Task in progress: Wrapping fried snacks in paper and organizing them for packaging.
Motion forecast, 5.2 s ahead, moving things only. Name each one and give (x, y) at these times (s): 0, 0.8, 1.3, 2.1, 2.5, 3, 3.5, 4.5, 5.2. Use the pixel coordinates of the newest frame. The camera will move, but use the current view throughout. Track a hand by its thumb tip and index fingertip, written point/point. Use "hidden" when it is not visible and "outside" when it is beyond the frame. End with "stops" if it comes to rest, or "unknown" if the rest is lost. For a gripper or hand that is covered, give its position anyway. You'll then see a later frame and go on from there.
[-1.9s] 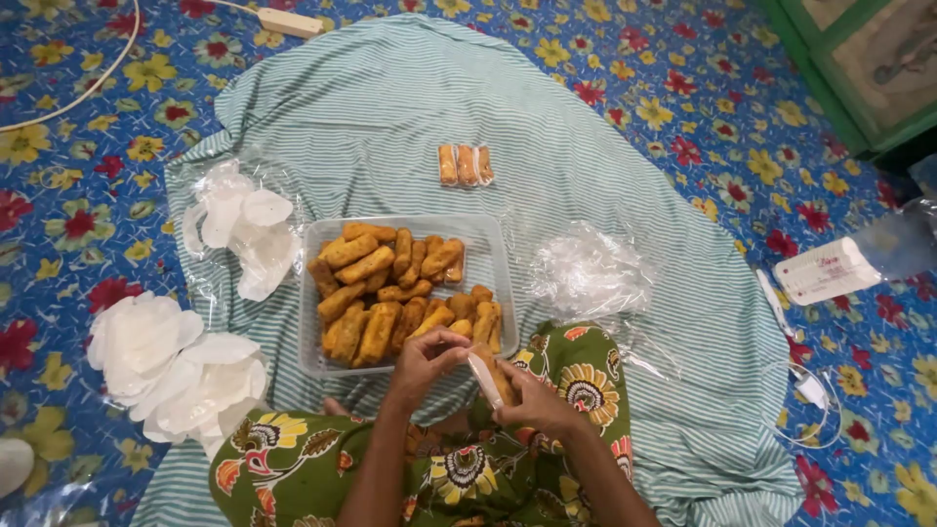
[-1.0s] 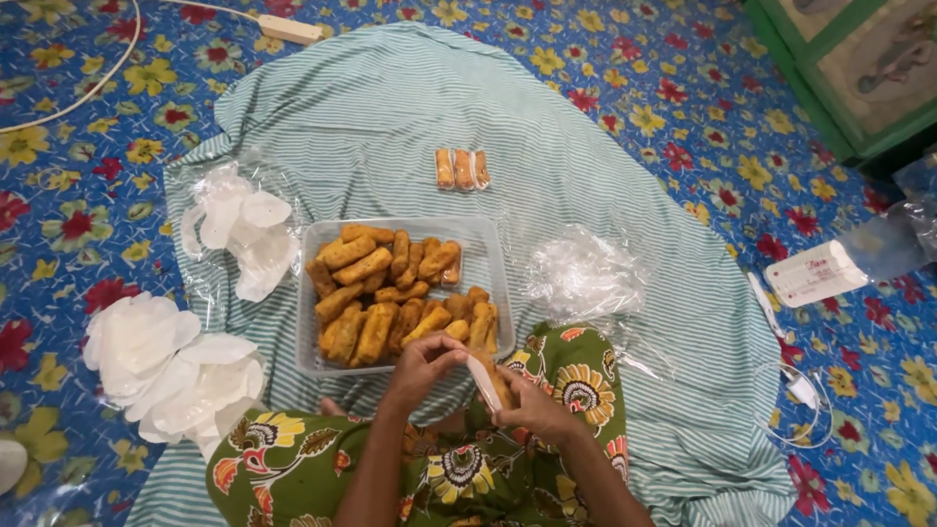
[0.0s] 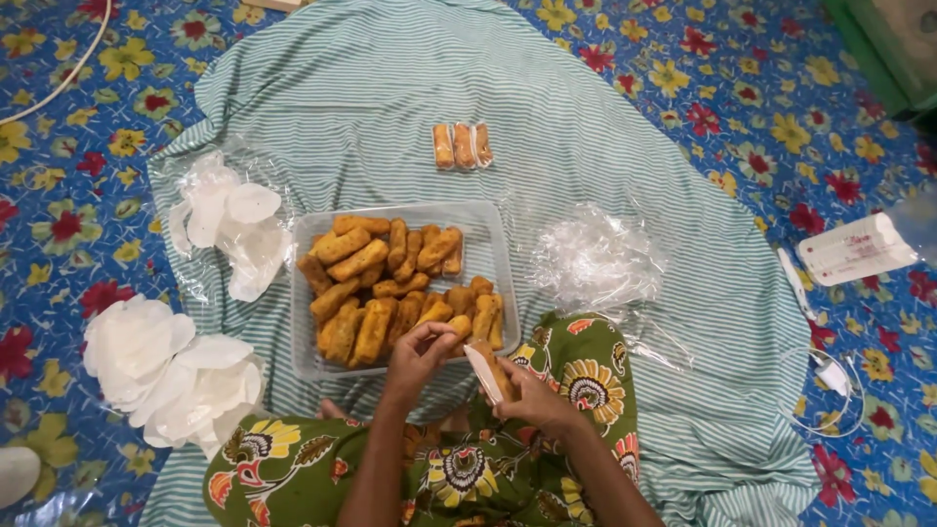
plastic-wrapped fried snack: (489, 372) (490, 376) (491, 386) (486, 408) (493, 384) (490, 380) (489, 382) (485, 404) (525, 233)
left hand: (451, 339)/(454, 336) (463, 356)/(465, 342) (448, 349)/(449, 351) (466, 371)/(466, 376) (461, 364)/(468, 351) (455, 353)/(453, 353) (459, 355)/(459, 360) (449, 350)/(450, 352) (441, 328)/(438, 330)
right hand: (501, 413)/(491, 360) (499, 416)/(495, 360) (502, 432)/(491, 373) (502, 448)/(476, 392) (503, 425)/(492, 368) (504, 422)/(491, 367) (500, 426)/(491, 365) (500, 444)/(478, 387) (527, 248)/(531, 223)

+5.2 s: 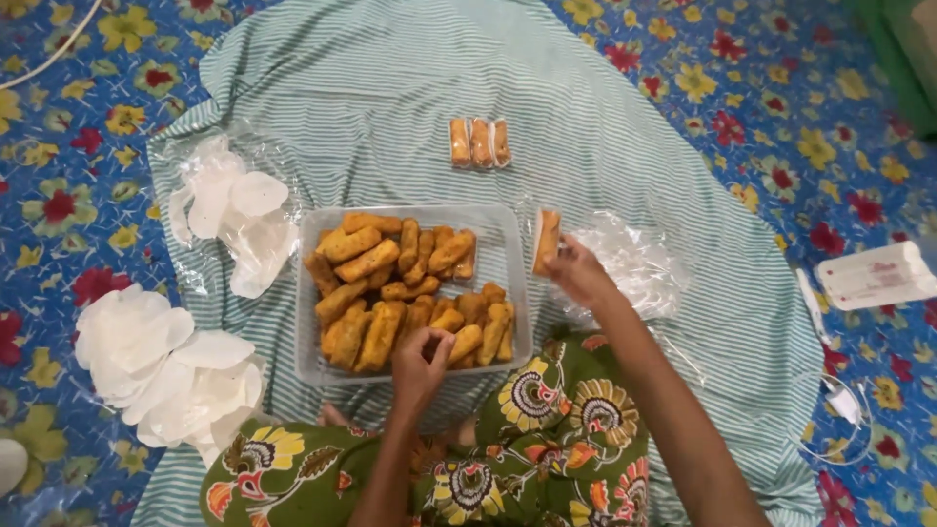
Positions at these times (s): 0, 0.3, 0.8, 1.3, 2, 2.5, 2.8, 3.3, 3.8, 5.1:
plastic-wrapped fried snack: (546, 242) (545, 187) (540, 145) (532, 151) (520, 142) stops
left hand: (454, 341)/(451, 342) (458, 342)/(457, 341) (460, 340)/(460, 341) (458, 346)/(457, 349) (435, 323)/(438, 323) (378, 341)/(407, 302) (416, 326)/(434, 298) (422, 329)/(416, 307) (250, 355)/(216, 326) (245, 316)/(215, 304)
right hand: (548, 258)/(553, 230) (547, 201)/(549, 179) (543, 153)/(546, 134) (536, 155)/(540, 144) (528, 210)/(506, 210) (383, 380)/(374, 325) (455, 327)/(471, 284) (490, 339)/(509, 303) (487, 341)/(504, 307) (489, 342)/(504, 310)

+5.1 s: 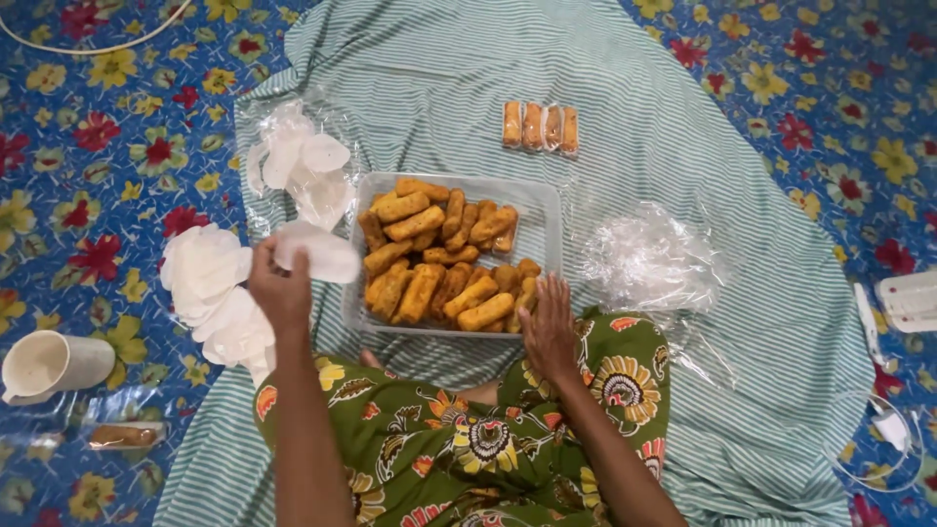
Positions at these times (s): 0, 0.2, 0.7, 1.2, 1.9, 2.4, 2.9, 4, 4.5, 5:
white oval paper liner: (318, 253) (402, 271) (483, 306) (497, 311) stops
clear plastic wrapper: hidden hidden hidden hidden hidden hidden hidden (684, 255) (670, 270) (651, 284)
left hand: (303, 252)/(280, 236) (395, 272)/(372, 259) (482, 291)/(467, 262) (477, 282)/(472, 279) (481, 282)/(482, 275) (480, 284)/(481, 276) (475, 285)/(476, 278) (475, 283)/(475, 276) (479, 286)/(479, 278) (492, 283)/(491, 274)
right hand: (520, 309)/(538, 280) (521, 308)/(539, 279) (526, 306)/(543, 279) (535, 300)/(552, 269) (636, 285)/(658, 248) (642, 278)/(647, 262) (654, 285)/(657, 255) (703, 261)/(704, 262) (708, 272)/(705, 278) (684, 292)/(682, 290)

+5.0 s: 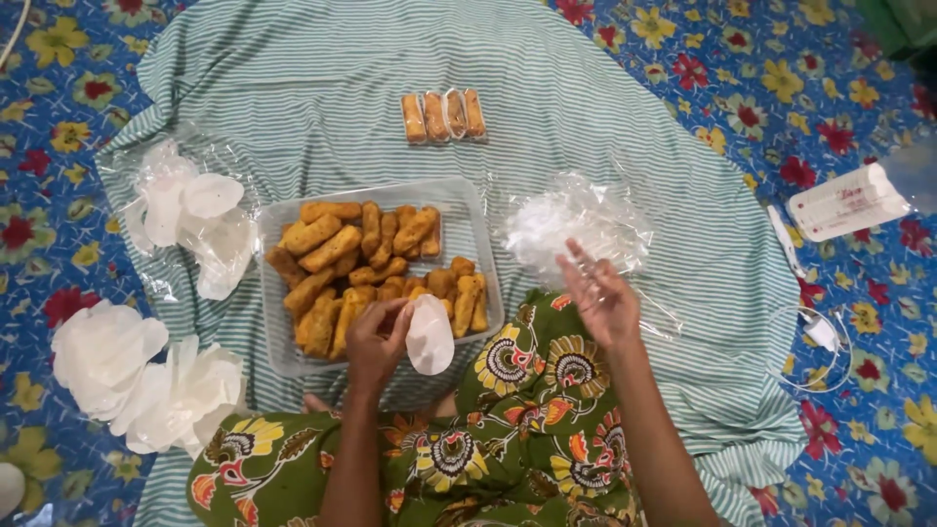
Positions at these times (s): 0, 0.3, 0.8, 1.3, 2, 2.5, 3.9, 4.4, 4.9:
clear plastic wrapper: (571, 275) (479, 304) (450, 316) (451, 322) (448, 316) (448, 310) (436, 316) (434, 318) (432, 307)
left hand: (412, 310)/(409, 301) (400, 311)/(404, 294) (396, 324)/(391, 316) (382, 320)/(383, 320) (377, 311)/(384, 312) (387, 315)/(392, 308) (403, 319)/(399, 315) (421, 326)/(416, 326) (406, 325)/(387, 311)
right hand: (603, 276)/(602, 275) (529, 306)/(529, 306) (495, 312)/(502, 292) (494, 320)/(508, 293) (493, 312)/(494, 292) (497, 300)/(505, 266) (428, 334)/(478, 288) (418, 350)/(426, 327) (431, 328)/(437, 328)

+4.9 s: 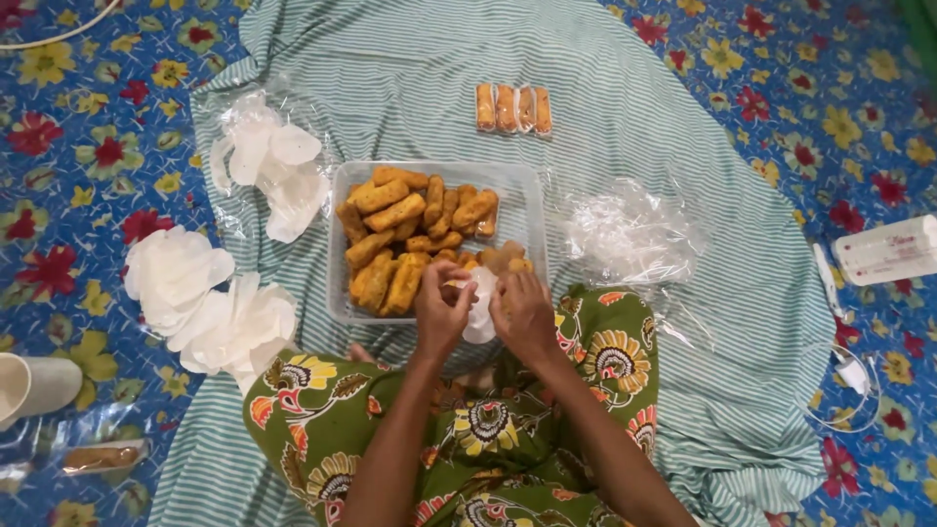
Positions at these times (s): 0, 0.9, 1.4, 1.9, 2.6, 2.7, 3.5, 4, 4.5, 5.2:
clear plastic wrapper: (498, 271) (494, 267) (504, 270) (536, 285) (581, 291) (598, 270) hidden hidden hidden hidden
left hand: (472, 284)/(456, 268) (477, 292)/(490, 281) (493, 299)/(500, 279) (504, 315)/(514, 278) (425, 268)/(423, 260) (399, 271)/(394, 259) (413, 290)/(391, 274) (415, 291)/(397, 273) stops
right hand: (494, 291)/(500, 291) (482, 289)/(490, 294) (540, 284)/(539, 262) (598, 260)/(573, 242) (599, 255)/(594, 255) (602, 254)/(609, 252) (614, 260)/(677, 240) (481, 304)/(496, 278) (478, 304)/(486, 283) (504, 284)/(501, 278)

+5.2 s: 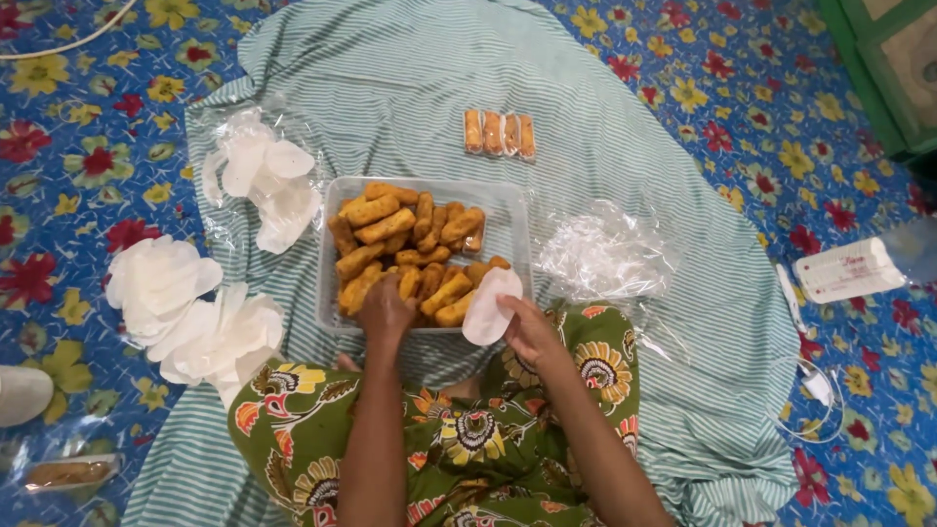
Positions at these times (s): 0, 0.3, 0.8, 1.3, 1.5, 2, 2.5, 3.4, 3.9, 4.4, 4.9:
white oval paper liner: (492, 306) (495, 303) (483, 305) (497, 289) (497, 292) (506, 295) stops
golden fried snack stick: hidden (395, 286) (469, 295) (484, 302) (482, 304) (490, 306) (496, 309) (497, 300) (495, 299) (494, 305) (495, 307)
left hand: (411, 302)/(397, 280) (415, 297)/(399, 279) (475, 306)/(462, 278) (487, 315)/(480, 286) (487, 316)/(481, 285) (488, 315)/(483, 293) (504, 333)/(489, 290) (496, 313)/(487, 290) (497, 318)/(486, 286) (495, 324)/(487, 294) (505, 326)/(489, 285)
right hand: (502, 296)/(499, 291) (504, 290)/(502, 282) (520, 262)/(483, 269) (521, 268)/(479, 275) (524, 271)/(479, 278) (529, 271)/(488, 278) (543, 268)/(496, 276) (530, 275)/(500, 274) (522, 278)/(497, 272) (527, 281)/(498, 275) (528, 285)/(502, 279)

